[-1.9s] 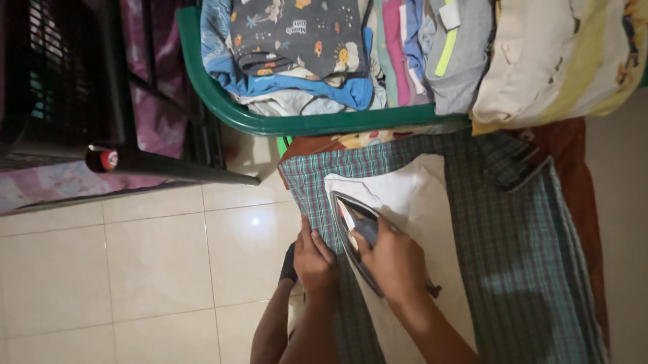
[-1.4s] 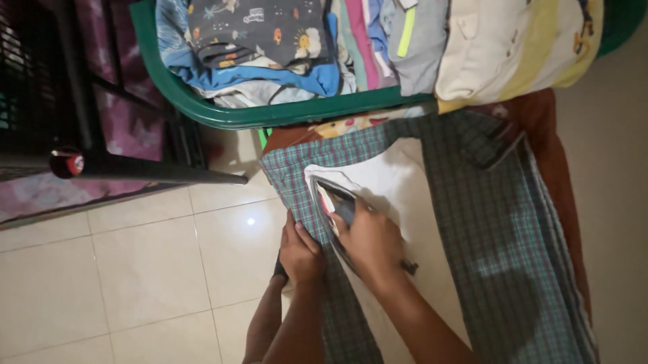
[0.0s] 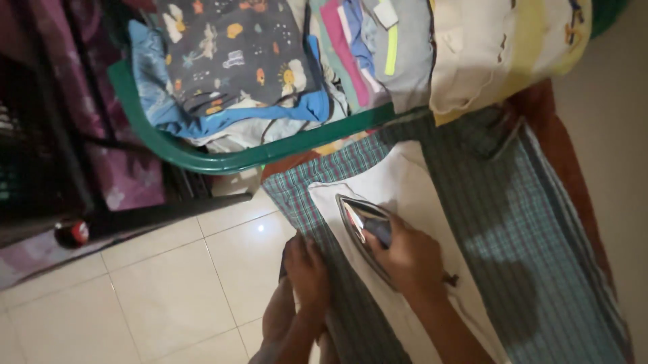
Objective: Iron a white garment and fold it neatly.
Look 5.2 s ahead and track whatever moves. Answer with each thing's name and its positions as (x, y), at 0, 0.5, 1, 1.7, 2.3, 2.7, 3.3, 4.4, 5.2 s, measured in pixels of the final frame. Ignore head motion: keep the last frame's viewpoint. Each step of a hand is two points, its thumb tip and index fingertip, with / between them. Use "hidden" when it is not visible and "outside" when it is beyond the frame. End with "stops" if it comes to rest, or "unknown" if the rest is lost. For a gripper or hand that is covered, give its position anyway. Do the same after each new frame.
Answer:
electric clothes iron: (380, 239) (432, 216) (469, 260) (564, 350) stops
white garment: (405, 248) (388, 247) (406, 258) (420, 266) (413, 269) (422, 303) (382, 271) (402, 252) (400, 262)
left hand: (310, 240)/(299, 227) (327, 190)/(328, 180) (348, 212)/(347, 191) (420, 363)/(452, 324) outside/(466, 361) (440, 354)/(452, 326) (369, 291)/(384, 281) (457, 323)/(459, 276) (451, 230)/(453, 218)
right hand: (367, 232)/(389, 218) (421, 193)/(444, 197) (466, 229)/(485, 235) (545, 330)/(586, 337) outside/(457, 362) outside (409, 223)/(422, 210) (477, 291)/(478, 285) (483, 285)/(488, 288)

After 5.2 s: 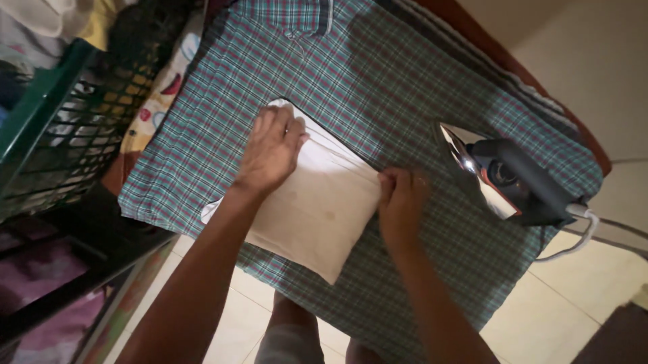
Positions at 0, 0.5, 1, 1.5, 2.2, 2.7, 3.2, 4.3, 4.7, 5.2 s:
electric clothes iron: (504, 179) (504, 179) (500, 192) (335, 187) (310, 190) (281, 173) (285, 157) (370, 237) (303, 265) (311, 268)
white garment: (304, 197) (302, 193) (291, 195) stops
left hand: (308, 138)/(303, 121) (305, 161)/(310, 131) (291, 217)/(273, 179) (213, 219)/(188, 204) (206, 218)/(189, 202) (207, 220)/(192, 204) (211, 216)/(197, 201) (213, 211)/(198, 197) (206, 207)/(196, 195) (208, 206)/(204, 205)
right hand: (381, 175)/(387, 175) (341, 193)/(360, 164) (478, 177)/(524, 162) (315, 181)/(344, 167) (283, 192)/(316, 176) (254, 169)/(280, 148) (250, 141)/(284, 134) (343, 229)/(375, 216) (274, 271)/(310, 260) (287, 270)/(323, 268)

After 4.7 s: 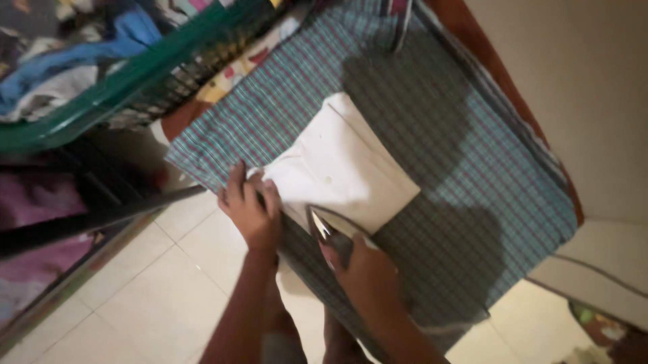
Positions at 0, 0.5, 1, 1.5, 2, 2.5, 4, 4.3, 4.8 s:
electric clothes iron: (346, 251) (353, 258) (358, 263) (362, 273) (319, 225) (309, 226) (481, 247) stops
white garment: (339, 172) (339, 172) (339, 172) (339, 172) (339, 172) (339, 172) (339, 172) (337, 188) (361, 191)
left hand: (268, 187)/(260, 174) (271, 185)/(266, 184) (267, 186)/(263, 183) (265, 185)/(260, 185) (256, 186)/(256, 181) (245, 181)/(238, 173) (352, 170)/(342, 158) (319, 171)/(313, 168) (288, 122)/(299, 136)
right hand: (324, 251)/(353, 248) (335, 252)/(364, 255) (340, 254)/(367, 255) (345, 266)/(374, 259) (292, 214)/(321, 219) (284, 217)/(307, 219) (391, 232)/(407, 225) (366, 216)/(368, 210) (374, 248)/(370, 230)

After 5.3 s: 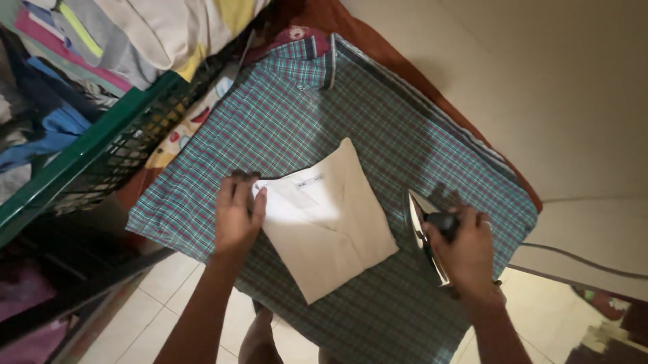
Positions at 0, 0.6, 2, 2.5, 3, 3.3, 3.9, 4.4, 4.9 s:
electric clothes iron: (443, 241) (379, 224) (376, 213) (377, 223) (365, 203) (360, 197) (378, 213) (377, 213) (386, 199)
left hand: (263, 191)/(255, 176) (263, 191)/(253, 171) (301, 139)/(290, 147) (359, 135)/(342, 134) (351, 121)/(340, 122) (304, 149)/(289, 134) (287, 216)/(268, 197) stops
right hand: (429, 227)/(458, 211) (357, 201)/(385, 213) (369, 186)/(386, 201) (371, 201)/(393, 197) (361, 175)/(384, 180) (356, 167)/(377, 163) (364, 194)/(382, 187) (361, 204)/(384, 198) (375, 190)/(400, 203)

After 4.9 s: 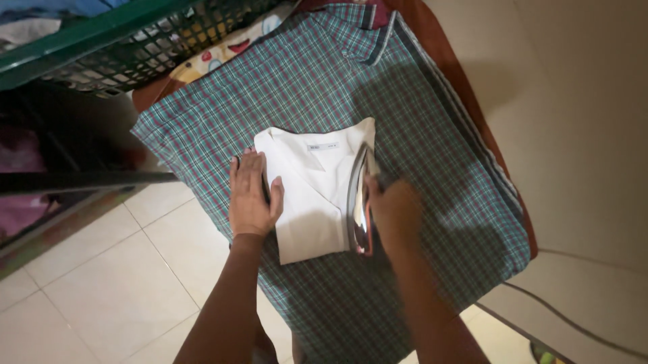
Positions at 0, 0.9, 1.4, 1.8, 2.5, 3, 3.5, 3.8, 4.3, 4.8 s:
electric clothes iron: (375, 200) (375, 207) (372, 206) (373, 210) (335, 152) (320, 153) (313, 154) (315, 158) (348, 153) (307, 222)
left hand: (275, 181)/(261, 156) (333, 171)/(344, 156) (336, 176)/(340, 170) (306, 170)/(305, 158) (251, 137)/(246, 128) (249, 134)/(245, 130) (247, 135)/(244, 130) (247, 135)/(244, 130) stops
right hand: (367, 184)/(387, 205) (367, 185)/(390, 196) (367, 182)/(389, 193) (369, 186)/(395, 194) (307, 160)/(329, 146) (290, 164)/(311, 146) (285, 161)/(305, 143) (287, 161)/(309, 146) (318, 150)/(340, 134) (297, 201)/(325, 211)

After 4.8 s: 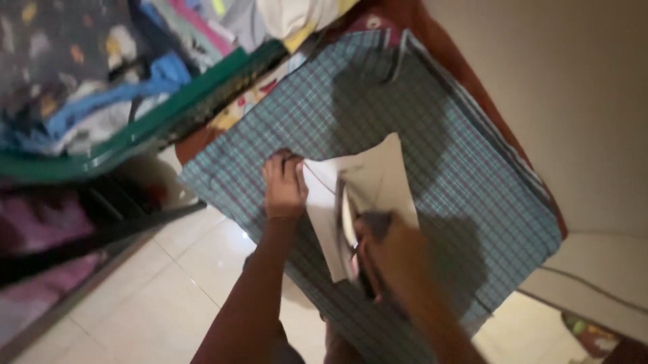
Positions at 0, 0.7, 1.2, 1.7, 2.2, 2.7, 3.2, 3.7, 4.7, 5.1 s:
electric clothes iron: (370, 241) (344, 250) (345, 251) (358, 271) (366, 283) (387, 294) (394, 290) (399, 285) (428, 232) (425, 228)
left hand: (302, 165)/(300, 160) (307, 178)/(300, 173) (296, 157)/(293, 154) (296, 161)/(291, 159) (297, 162)/(291, 159) (296, 161)/(290, 159) (296, 160)/(290, 159) (297, 159)/(289, 158) (295, 163)/(288, 161) (293, 178)/(290, 174)
right hand: (359, 223)/(382, 227) (324, 241)/(345, 243) (323, 241)/(344, 246) (344, 262)/(365, 265) (361, 270)/(373, 280) (387, 274)/(397, 297) (391, 268)/(405, 284) (400, 264)/(405, 276) (419, 218)/(436, 213) (420, 203)/(440, 203)

